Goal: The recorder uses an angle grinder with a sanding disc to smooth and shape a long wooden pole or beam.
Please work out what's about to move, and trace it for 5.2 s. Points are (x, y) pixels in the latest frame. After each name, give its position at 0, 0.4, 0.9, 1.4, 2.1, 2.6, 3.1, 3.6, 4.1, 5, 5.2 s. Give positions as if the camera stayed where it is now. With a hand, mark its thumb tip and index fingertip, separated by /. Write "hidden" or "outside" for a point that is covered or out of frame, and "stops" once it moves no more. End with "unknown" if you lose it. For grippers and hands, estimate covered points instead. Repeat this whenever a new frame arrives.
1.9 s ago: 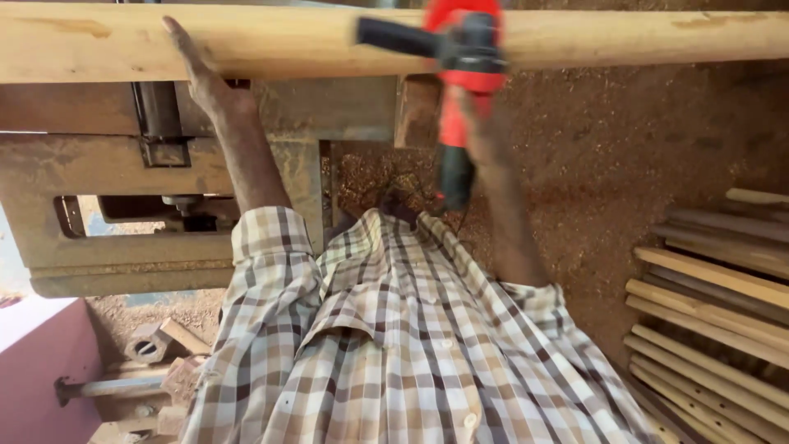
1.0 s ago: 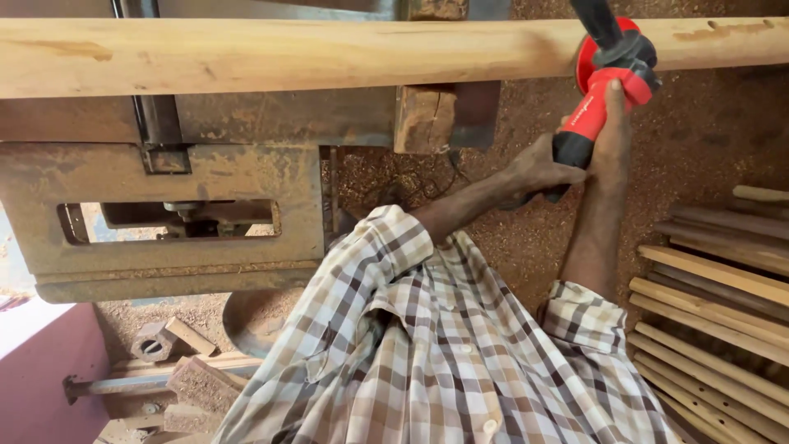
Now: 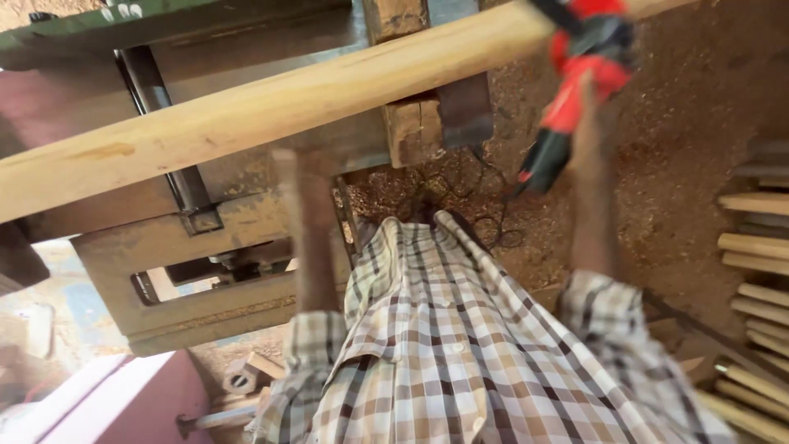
red and black angle grinder: (589, 76) (497, 61) (406, 112) (529, 54) (403, 112) (591, 41) (420, 98) (602, 31) (363, 109) (456, 59) (427, 84)
long pale wooden pole: (323, 92) (309, 86) (301, 86) (301, 86) (301, 86) (305, 97) (327, 76) (317, 82) (295, 84) (322, 73) (317, 82)
left hand: (297, 157)/(311, 156) (151, 130)/(160, 120) (319, 209)/(314, 198) (472, 178)/(449, 144) (452, 207)/(443, 198) (162, 162)/(169, 145) (150, 130)/(162, 122) (150, 151)/(148, 136) (207, 164)/(232, 140) (137, 156)/(161, 139) (130, 157)/(146, 129)
right hand: (586, 74)/(571, 73) (485, 70)/(482, 61) (386, 132)/(384, 122) (519, 61)/(505, 67) (392, 132)/(388, 124) (604, 39)/(583, 41) (402, 112)/(409, 105) (611, 20)/(591, 31) (347, 131)/(357, 116) (435, 67)/(437, 52) (409, 96)/(412, 90)

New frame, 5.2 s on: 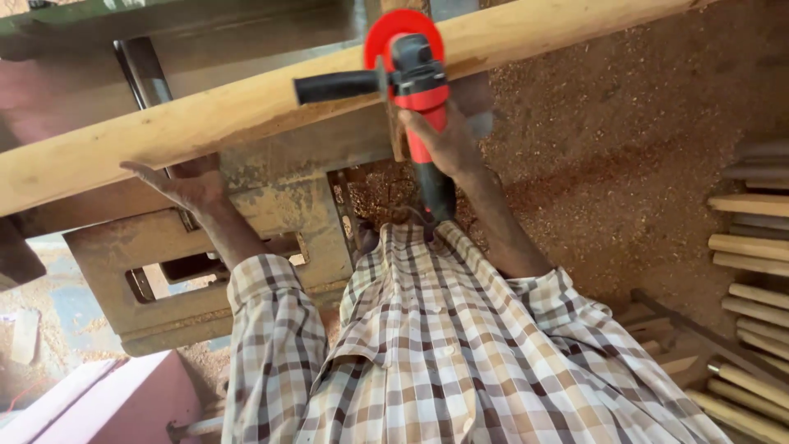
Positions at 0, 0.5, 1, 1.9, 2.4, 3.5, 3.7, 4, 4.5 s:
red and black angle grinder: (422, 101) (555, 44) (306, 148) (345, 146) (382, 151) (410, 118) (534, 81) (424, 107) (142, 235)
long pale wooden pole: (314, 94) (301, 92) (282, 114) stops
left hand: (129, 169)/(145, 140) (104, 153)/(110, 137) (369, 221)/(333, 180) (396, 216)/(391, 205) (426, 216)/(407, 186) (459, 211)/(427, 182) (542, 185)/(502, 145) (441, 207)/(405, 161) (238, 256)/(233, 248)
right hand: (404, 113)/(407, 106) (552, 39)/(533, 61) (291, 173)/(307, 143) (325, 172)/(335, 156) (368, 170)/(367, 156) (407, 129)/(393, 115) (540, 81)/(525, 85) (416, 113)/(415, 108) (129, 272)/(139, 230)

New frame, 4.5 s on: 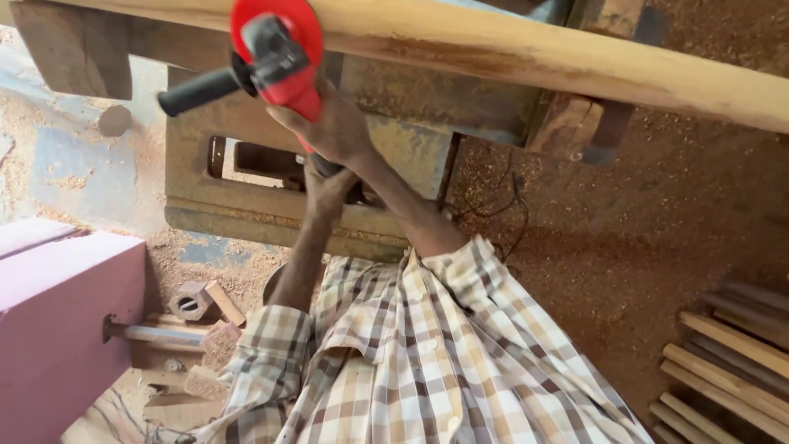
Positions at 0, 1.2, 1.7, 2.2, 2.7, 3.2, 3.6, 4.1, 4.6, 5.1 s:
red and black angle grinder: (288, 89) (376, 104) (676, 125) (487, 87) (424, 97) (408, 86) (402, 91) (543, 85) (342, 94) (506, 65)
long pale wooden pole: (475, 43) (475, 43) (504, 41) (494, 44) stops
left hand: (357, 161)/(347, 152) (414, 179)/(389, 138) (271, 16)/outside (324, 74)/(301, 80) (453, 194)/(422, 151) (447, 183)/(418, 145) (440, 192)/(413, 155) (525, 200)/(498, 152) (397, 178)/(382, 149) (522, 187)/(486, 144)
right hand: (273, 118)/(291, 82) (354, 121)/(364, 99) (693, 126)/(658, 119) (472, 91)/(470, 75) (403, 110)/(409, 96) (387, 104)/(387, 84) (389, 111)/(386, 98) (547, 86)/(533, 89) (323, 115)/(333, 92) (513, 63)/(492, 78)

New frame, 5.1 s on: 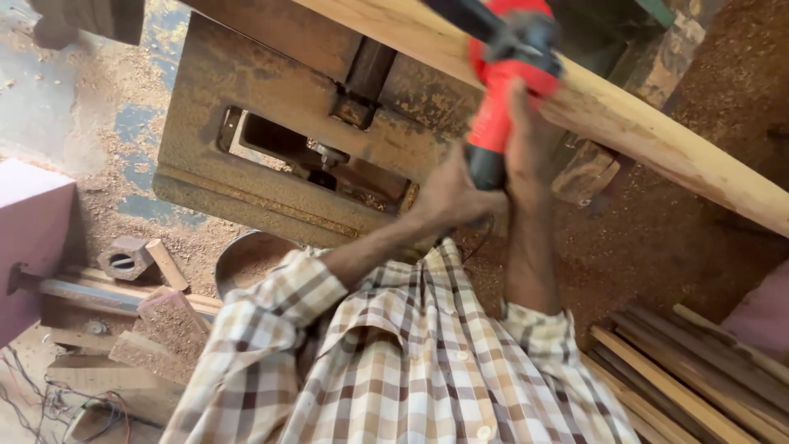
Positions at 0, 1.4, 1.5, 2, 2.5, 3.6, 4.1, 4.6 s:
red and black angle grinder: (512, 84) (530, 115) (465, 92) (489, 141) (399, 74) (409, 112) (531, 140) (572, 155)
left hand: (500, 207)/(472, 155) (492, 217)/(476, 165) (453, 197)/(430, 142) (470, 231)/(441, 170) (426, 179)/(404, 136) (433, 202)/(419, 169) (500, 243)/(485, 189) (534, 251)/(515, 201)
right hand: (522, 84)/(493, 92) (533, 118)/(513, 118) (451, 101)/(446, 90) (477, 151)/(473, 138) (378, 96)/(382, 82) (391, 130)/(396, 110) (536, 148)/(515, 141) (585, 165)/(553, 161)

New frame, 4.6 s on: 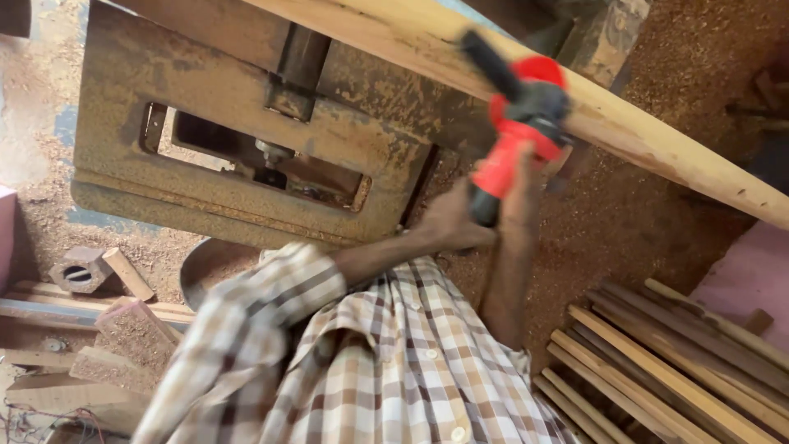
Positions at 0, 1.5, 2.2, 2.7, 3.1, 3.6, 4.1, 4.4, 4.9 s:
red and black angle grinder: (521, 138) (465, 90) (607, 156) (452, 53) (628, 165) (520, 122) (496, 164) (520, 151) (378, 92)
left hand: (490, 239)/(470, 188) (450, 199)/(433, 161) (568, 245)/(541, 198) (474, 177)/(451, 141) (595, 257)/(570, 205) (487, 213)/(471, 164) (470, 237)/(456, 185) (481, 227)/(470, 176) (393, 188)/(377, 148)
right hand: (534, 148)/(505, 145) (462, 102)/(455, 83) (626, 159)/(585, 150) (447, 70)/(426, 63) (652, 175)/(604, 173) (529, 134)/(519, 113) (496, 172)/(480, 158) (527, 158)/(508, 145) (366, 108)/(369, 83)

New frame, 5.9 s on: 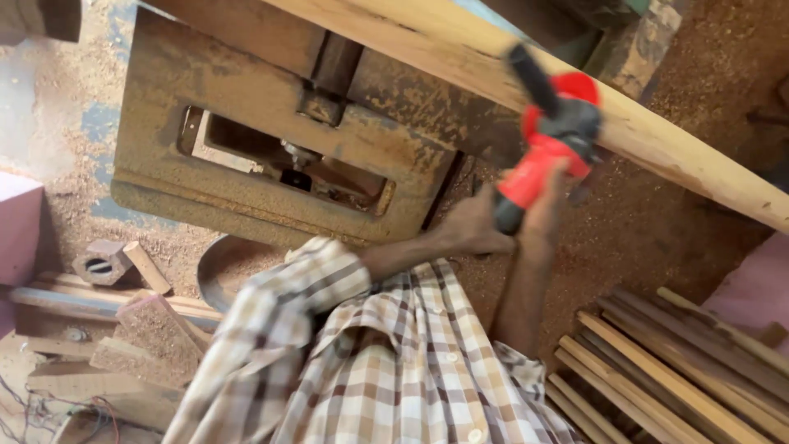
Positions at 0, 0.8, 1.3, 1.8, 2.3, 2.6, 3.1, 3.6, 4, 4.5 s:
red and black angle grinder: (551, 153) (313, 76) (621, 178) (574, 126) (514, 119) (606, 165) (495, 86) (554, 123) (694, 173) (569, 102)
long pale wooden pole: (493, 67) (493, 67) (493, 67) (501, 53) (457, 31) (494, 56) (481, 26) stops
left hand: (508, 247)/(493, 192) (359, 174)/(348, 142) (553, 238)/(546, 193) outside outside outside (463, 193)/(455, 142) (504, 213)/(497, 171) (621, 227)/(614, 190) (543, 194)/(535, 174)
right hand: (567, 163)/(541, 152) (291, 103)/(302, 81) (649, 191)/(606, 172) (594, 137)/(558, 126) (512, 124)/(492, 116) (631, 177)/(594, 157) (504, 90)/(481, 76) (571, 128)/(541, 120) (719, 185)/(674, 165) (577, 125)/(572, 109)

